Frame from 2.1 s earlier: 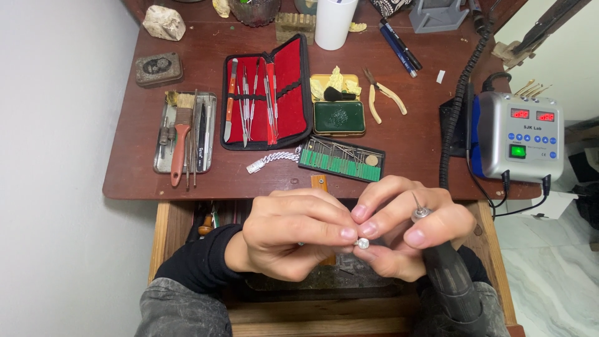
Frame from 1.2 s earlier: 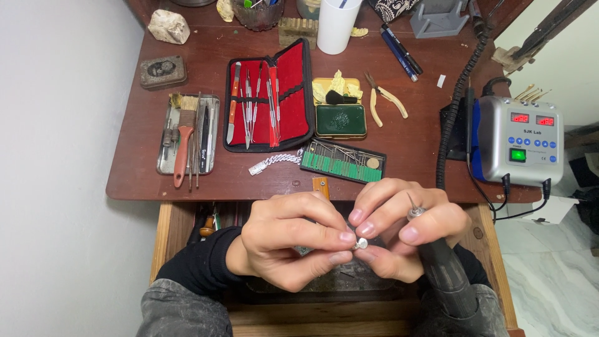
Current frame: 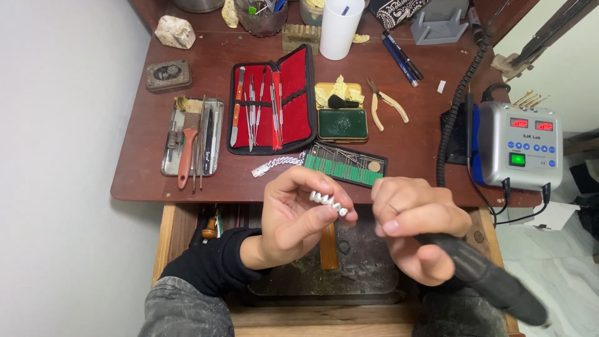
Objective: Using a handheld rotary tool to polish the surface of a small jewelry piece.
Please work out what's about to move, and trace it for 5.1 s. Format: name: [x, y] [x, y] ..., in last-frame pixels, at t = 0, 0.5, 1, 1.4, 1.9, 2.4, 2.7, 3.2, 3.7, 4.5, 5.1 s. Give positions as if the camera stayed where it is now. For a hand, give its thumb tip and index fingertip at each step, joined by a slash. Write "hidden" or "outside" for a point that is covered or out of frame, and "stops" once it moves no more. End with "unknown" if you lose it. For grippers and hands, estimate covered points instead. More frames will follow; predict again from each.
silver teeth grill: [328, 202] [330, 201] [328, 218] [328, 217] [326, 214] [327, 213] [329, 215] [329, 213] [329, 211] [328, 209] [331, 200]
black rotary tool handpiece: [473, 269] [474, 246] [463, 254] [461, 255] [463, 256] stops
left hand: [334, 212]/[326, 194] [343, 216]/[329, 191] [344, 240]/[325, 210] [343, 237]/[321, 211] [342, 229]/[320, 209] [343, 229]/[319, 209] [349, 226]/[325, 210] [347, 225]/[326, 207] [347, 221]/[330, 207] [346, 221]/[323, 199] [345, 213]/[327, 191]
right hand: [425, 246]/[388, 231] [394, 235]/[412, 219] [365, 241]/[389, 225] [358, 242]/[385, 225] [352, 237]/[379, 223] [354, 235]/[383, 224] [355, 238]/[380, 227] [357, 238]/[382, 230] [355, 233]/[382, 224] stops

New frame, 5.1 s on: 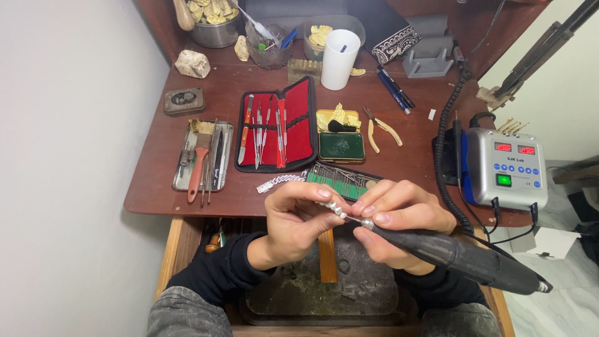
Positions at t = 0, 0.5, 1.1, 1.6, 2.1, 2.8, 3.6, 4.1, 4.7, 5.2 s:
silver teeth grill: [332, 207] [334, 209] [334, 209] [334, 207] [335, 211] [333, 213] [333, 215] [333, 214] [333, 218] [337, 227]
left hand: [345, 220]/[328, 199] [345, 220]/[330, 199] [346, 221]/[333, 199] [346, 220]/[333, 198] [347, 221]/[334, 202] [347, 223]/[334, 206] [350, 224]/[334, 209] [348, 222]/[333, 209] [350, 227]/[332, 215] [348, 233]/[332, 231]

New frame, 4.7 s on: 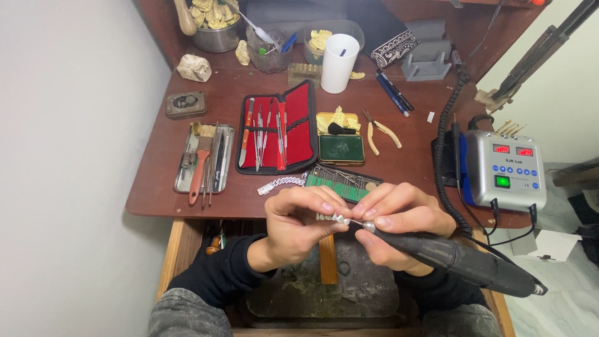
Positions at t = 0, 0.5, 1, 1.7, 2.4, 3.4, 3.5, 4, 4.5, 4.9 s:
silver teeth grill: [333, 218] [338, 227] [342, 230] [343, 230] [347, 228] [348, 219] [347, 220] [333, 220] stops
black rotary tool handpiece: [450, 256] [447, 252] [449, 253] [457, 247] [472, 234] [462, 265] [457, 265] [464, 254] [467, 244] [469, 233]
left hand: [350, 227]/[332, 215] [348, 233]/[333, 231] [346, 233]/[336, 234] [348, 232]/[338, 235] [353, 231]/[343, 232] [346, 221]/[346, 231] [351, 239]/[341, 229] [335, 220]/[332, 217] [333, 220]/[335, 218] [341, 219]/[332, 212]
right hand: [353, 235]/[376, 229] [361, 241]/[381, 231] [361, 244]/[380, 233] [365, 241]/[383, 231] [371, 236]/[384, 225] [369, 238]/[385, 226] [367, 237]/[386, 224] [364, 230]/[381, 219] [362, 221]/[380, 215] [361, 220]/[376, 211]

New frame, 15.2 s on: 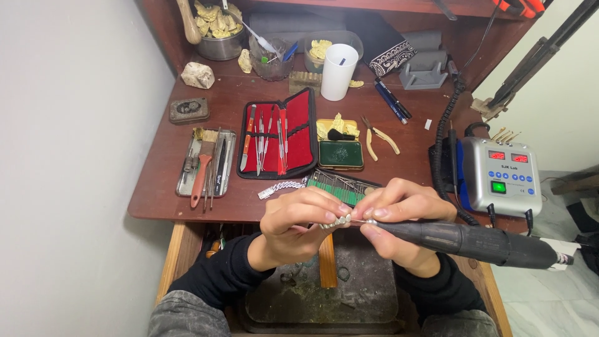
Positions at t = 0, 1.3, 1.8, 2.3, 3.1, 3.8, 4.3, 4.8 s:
left hand: [350, 222]/[338, 223] [348, 221]/[335, 223] [349, 221]/[334, 222] [348, 221]/[335, 223] [348, 221]/[336, 224] [348, 220]/[336, 223] [348, 220]/[336, 224] [337, 229]/[336, 236]

